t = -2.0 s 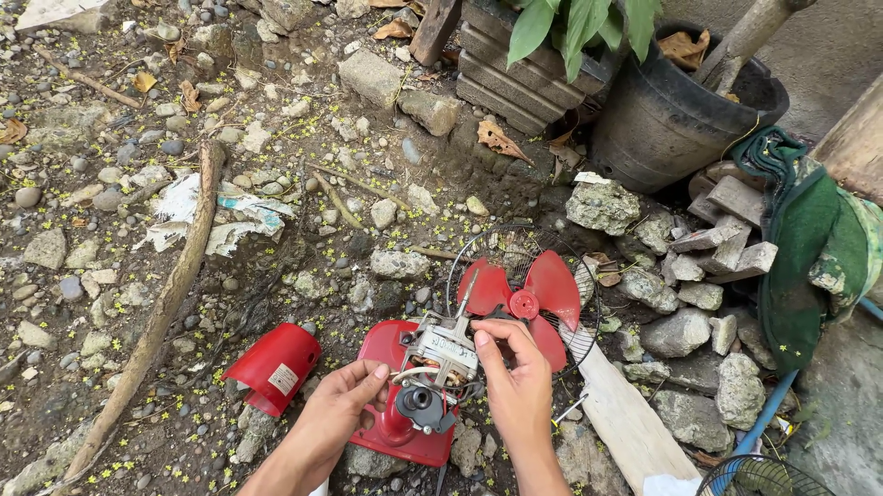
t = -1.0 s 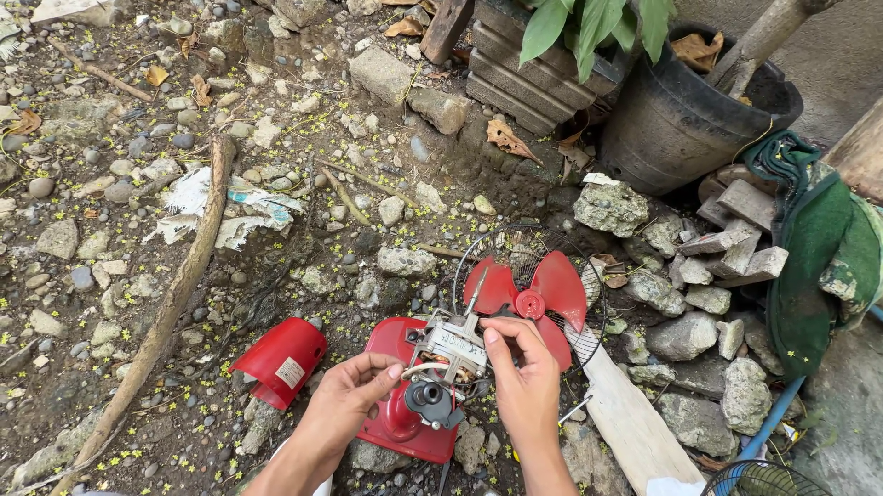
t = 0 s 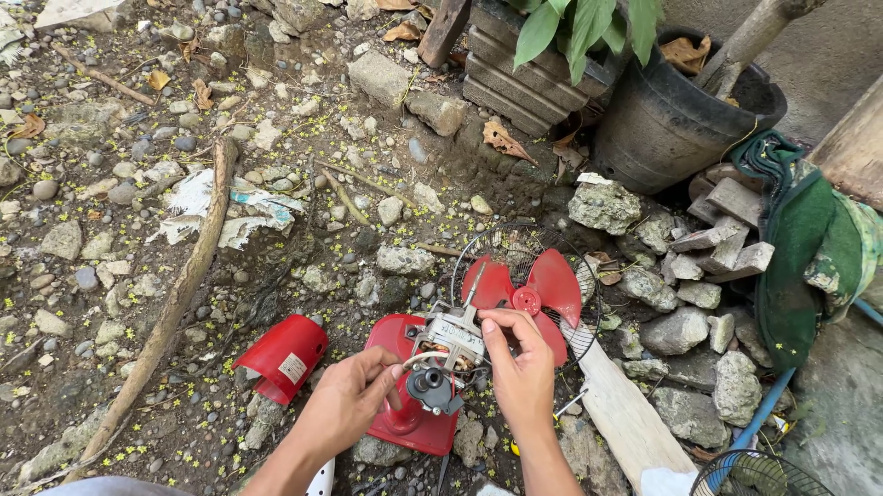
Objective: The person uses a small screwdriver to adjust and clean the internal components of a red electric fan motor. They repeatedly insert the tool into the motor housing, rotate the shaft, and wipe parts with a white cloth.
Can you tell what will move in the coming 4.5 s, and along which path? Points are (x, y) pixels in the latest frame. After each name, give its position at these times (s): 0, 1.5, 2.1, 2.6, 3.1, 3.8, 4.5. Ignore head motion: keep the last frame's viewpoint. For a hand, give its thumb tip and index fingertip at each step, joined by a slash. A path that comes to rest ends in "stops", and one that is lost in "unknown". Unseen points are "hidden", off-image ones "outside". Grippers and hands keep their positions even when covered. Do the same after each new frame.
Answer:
cotton swab: hidden (382, 317) (499, 330) (510, 364) (563, 332) (494, 342) (493, 344)
red fan body with exposed motor: (439, 361) (433, 380) (433, 380) (445, 360) (445, 361) (447, 358) (453, 352)
left hand: (403, 367)/(405, 377) (357, 330)/(362, 336) (465, 364)/(459, 339) (460, 396)/(460, 341) (445, 415)/(456, 323) (439, 422)/(433, 309) (435, 410)/(432, 317)
right hand: (487, 324)/(481, 317) (516, 315)/(510, 305) (500, 339)/(493, 335) (526, 380)/(517, 372) (581, 343)/(570, 347) (480, 346)/(483, 341) (502, 353)/(506, 346)

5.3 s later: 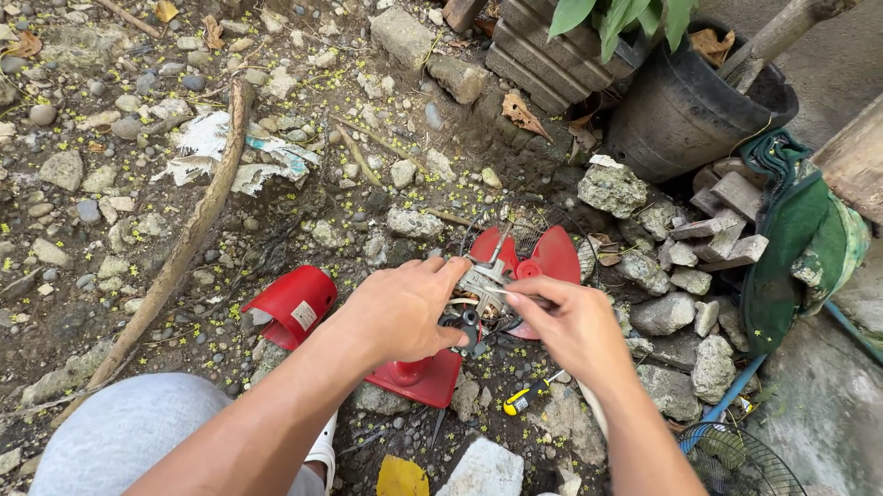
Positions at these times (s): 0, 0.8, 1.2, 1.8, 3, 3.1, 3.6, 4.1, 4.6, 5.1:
cotton swab: (502, 292) (517, 308) (526, 311) (497, 319) (522, 339) (511, 349) (486, 339) (489, 336) (492, 335) (498, 330)
left hand: (461, 345)/(460, 264) (459, 348)/(454, 260) (459, 348)/(458, 263) (461, 342)/(456, 268) (461, 339)/(444, 276) stops
right hand: (514, 302)/(510, 293) (538, 316)/(532, 312) (537, 316)/(528, 311) (514, 329)/(510, 320) (541, 359)/(533, 350) (529, 369)/(525, 362) (487, 360)/(485, 361) (492, 352)/(487, 352) (498, 352)/(489, 358) (503, 342)/(507, 335)

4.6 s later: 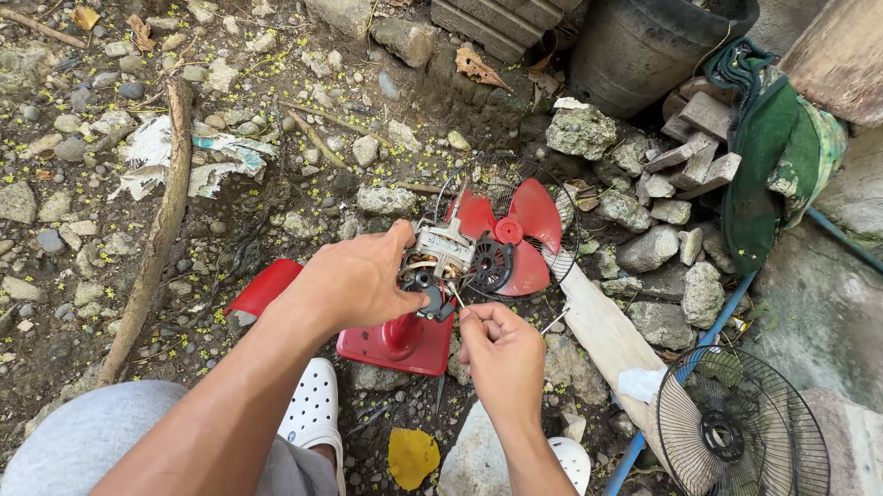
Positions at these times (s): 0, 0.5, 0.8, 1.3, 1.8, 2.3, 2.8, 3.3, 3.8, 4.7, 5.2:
cotton swab: (458, 296) (460, 290) (459, 295) (459, 300) (503, 310) (485, 298) (483, 292) (487, 295) (481, 297) (482, 295) (474, 293)
right hand: (466, 312)/(459, 319) (465, 301)/(470, 294) (466, 310)/(473, 313) (465, 315)/(468, 317) (517, 320)/(516, 318) (491, 304)/(492, 302) (498, 303)/(498, 296) (496, 304)/(497, 299) (491, 303)/(490, 295) (497, 303)/(490, 292) (494, 306)/(483, 294)

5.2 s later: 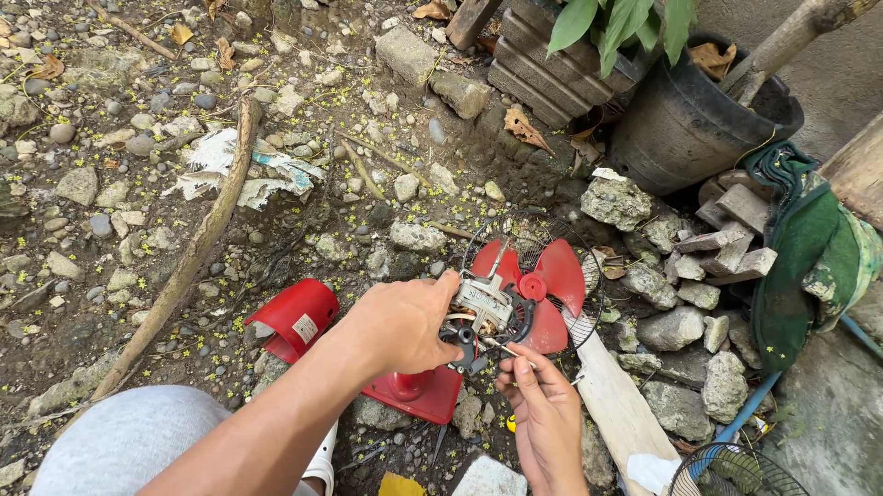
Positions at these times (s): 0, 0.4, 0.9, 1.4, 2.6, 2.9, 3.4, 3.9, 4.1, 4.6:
right hand: (522, 364)/(511, 349) (528, 362)/(514, 350) (539, 364)/(527, 347) (517, 374)/(509, 365) (519, 371)/(509, 363) (519, 378)/(511, 365) (517, 375)/(511, 364) (513, 377)/(506, 366) (512, 380)/(507, 368) (526, 371)/(514, 369)

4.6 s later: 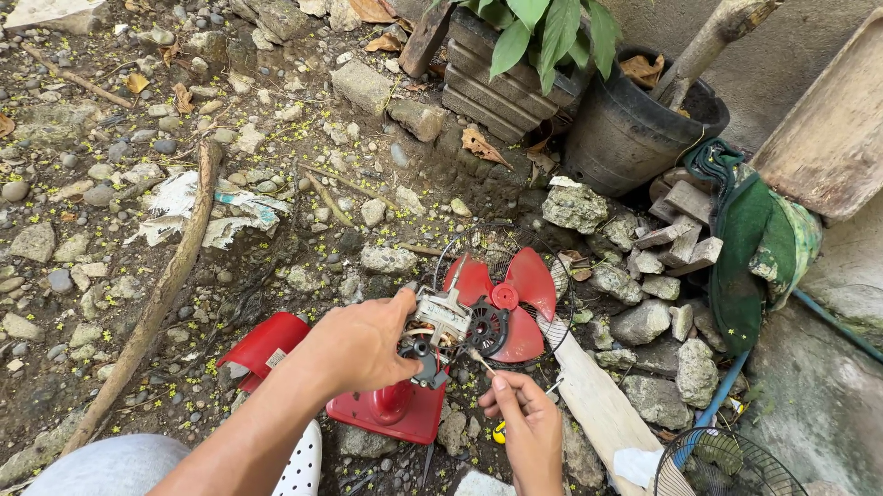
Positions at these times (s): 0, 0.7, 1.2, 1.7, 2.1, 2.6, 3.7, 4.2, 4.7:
cotton swab: (483, 364) (461, 364) (454, 354) (440, 351) (425, 353) (410, 365) (419, 350) (412, 340) (411, 338)
red fan body with exposed motor: (430, 338) (422, 329) (415, 324) (406, 318) (403, 316) (406, 316) (392, 308) stops
left hand: (417, 366)/(402, 311) (407, 350)/(395, 301) (400, 340)/(388, 288) (388, 333)/(377, 282) (385, 332)/(374, 281) (385, 337)/(375, 285) (367, 328)/(360, 277) (374, 331)/(366, 280) (371, 333)/(366, 281)
right hand: (499, 381)/(488, 380) (474, 384)/(472, 377) (461, 373)/(453, 370) (447, 369)/(435, 369) (436, 367)/(425, 365) (417, 377)/(409, 373) (429, 366)/(424, 359) (423, 343)/(417, 331) (411, 349)/(413, 345)

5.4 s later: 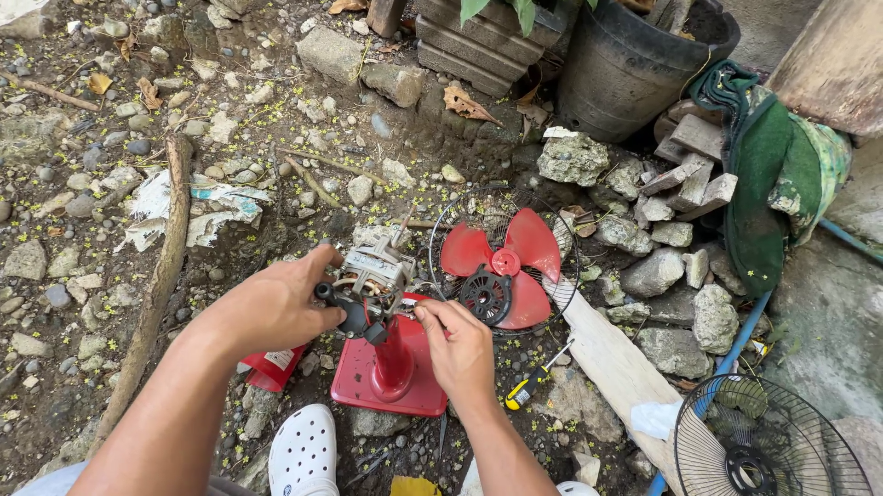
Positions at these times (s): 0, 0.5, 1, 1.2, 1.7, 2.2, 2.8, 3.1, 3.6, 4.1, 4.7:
cotton swab: (406, 309) (405, 314) (416, 313) (424, 314) (410, 313) (405, 312) (386, 310) (387, 312) (383, 310) (386, 304) (376, 312)
left hand: (346, 316)/(336, 261) (340, 314)/(333, 257) (340, 312)/(330, 260) (339, 312)/(329, 259) (339, 312)/(328, 258) (330, 311)/(323, 255) (330, 311)/(322, 256) (334, 312)/(322, 253) (329, 311)/(320, 254) (329, 311)/(320, 255) (322, 309)/(316, 255)
right hand: (420, 311)/(424, 304) (423, 308)/(422, 317) (431, 304)/(428, 311) (441, 294)/(436, 299) (426, 304)/(424, 312) (427, 308)/(424, 320) (392, 319)/(394, 317) (395, 315)/(400, 313) (388, 317)/(396, 318) (392, 309)/(398, 303) (388, 317)/(387, 308)

